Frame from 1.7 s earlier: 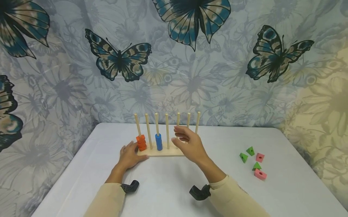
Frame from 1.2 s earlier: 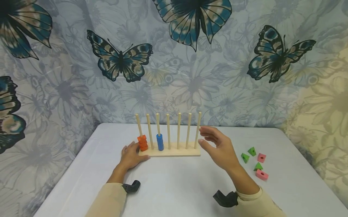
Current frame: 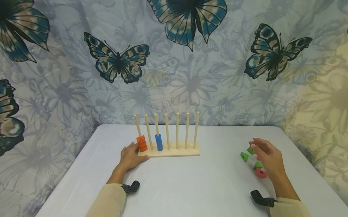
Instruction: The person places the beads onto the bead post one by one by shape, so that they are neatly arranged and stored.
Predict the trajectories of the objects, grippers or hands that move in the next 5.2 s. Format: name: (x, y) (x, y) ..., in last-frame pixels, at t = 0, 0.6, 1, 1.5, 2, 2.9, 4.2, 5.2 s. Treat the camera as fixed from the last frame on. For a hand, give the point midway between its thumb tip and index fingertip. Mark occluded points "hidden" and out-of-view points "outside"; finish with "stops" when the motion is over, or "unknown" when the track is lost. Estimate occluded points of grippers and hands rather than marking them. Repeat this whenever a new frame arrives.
green triangular bead: (245, 157) (245, 157) (244, 156) (243, 155) (243, 157) (239, 133) (187, 106) (178, 114)
right hand: (258, 143) (255, 150) (252, 153) (249, 156) (250, 158) (245, 134) (191, 106) (180, 114)

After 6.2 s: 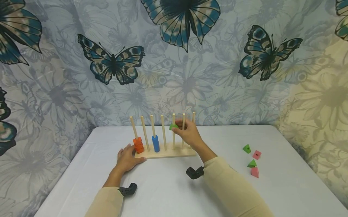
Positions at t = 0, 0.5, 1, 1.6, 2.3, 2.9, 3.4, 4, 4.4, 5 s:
green triangular bead: (173, 127) (174, 136) (174, 141) (174, 148) stops
green triangular bead: (247, 149) (247, 149) (247, 149) (247, 149) (247, 149) (247, 149) (247, 149) (246, 149) (247, 147) (248, 142)
right hand: (178, 126) (179, 135) (179, 141) (182, 138) (204, 132) (235, 129) (257, 131) (253, 142) (250, 147) (254, 141)

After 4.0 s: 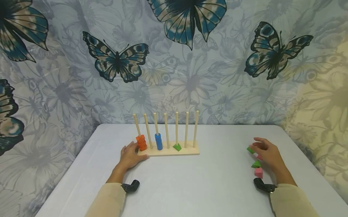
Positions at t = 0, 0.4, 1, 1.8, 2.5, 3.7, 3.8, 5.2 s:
green triangular bead: (251, 149) (251, 147) (253, 142) (243, 128) (218, 111) (181, 107) (179, 108) (176, 123)
right hand: (258, 142) (255, 148) (259, 142) (249, 128) (223, 112) (184, 106) (183, 107) (181, 121)

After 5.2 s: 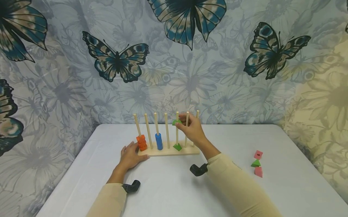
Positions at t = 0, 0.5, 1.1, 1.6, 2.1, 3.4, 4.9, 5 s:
green triangular bead: (177, 122) (177, 130) (177, 138) (177, 143) stops
right hand: (182, 120) (182, 129) (182, 138) (183, 140) (191, 132) (261, 139) (259, 161) (260, 159)

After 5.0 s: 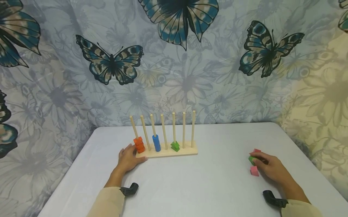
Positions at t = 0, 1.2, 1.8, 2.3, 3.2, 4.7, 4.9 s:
green triangular bead: (253, 160) (257, 144) (245, 121) (221, 111) (185, 104) (174, 117) (174, 121)
right hand: (257, 158) (263, 145) (252, 124) (228, 113) (189, 105) (177, 115) (178, 119)

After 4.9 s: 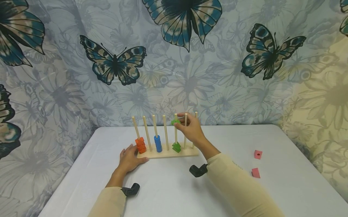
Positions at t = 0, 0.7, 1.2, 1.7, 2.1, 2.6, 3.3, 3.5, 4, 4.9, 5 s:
green triangular bead: (176, 122) (176, 134) (176, 141) stops
right hand: (180, 120) (180, 133) (182, 138) (187, 138) (202, 137) (230, 137) (266, 134) (270, 136) (265, 145) (262, 151) (263, 150)

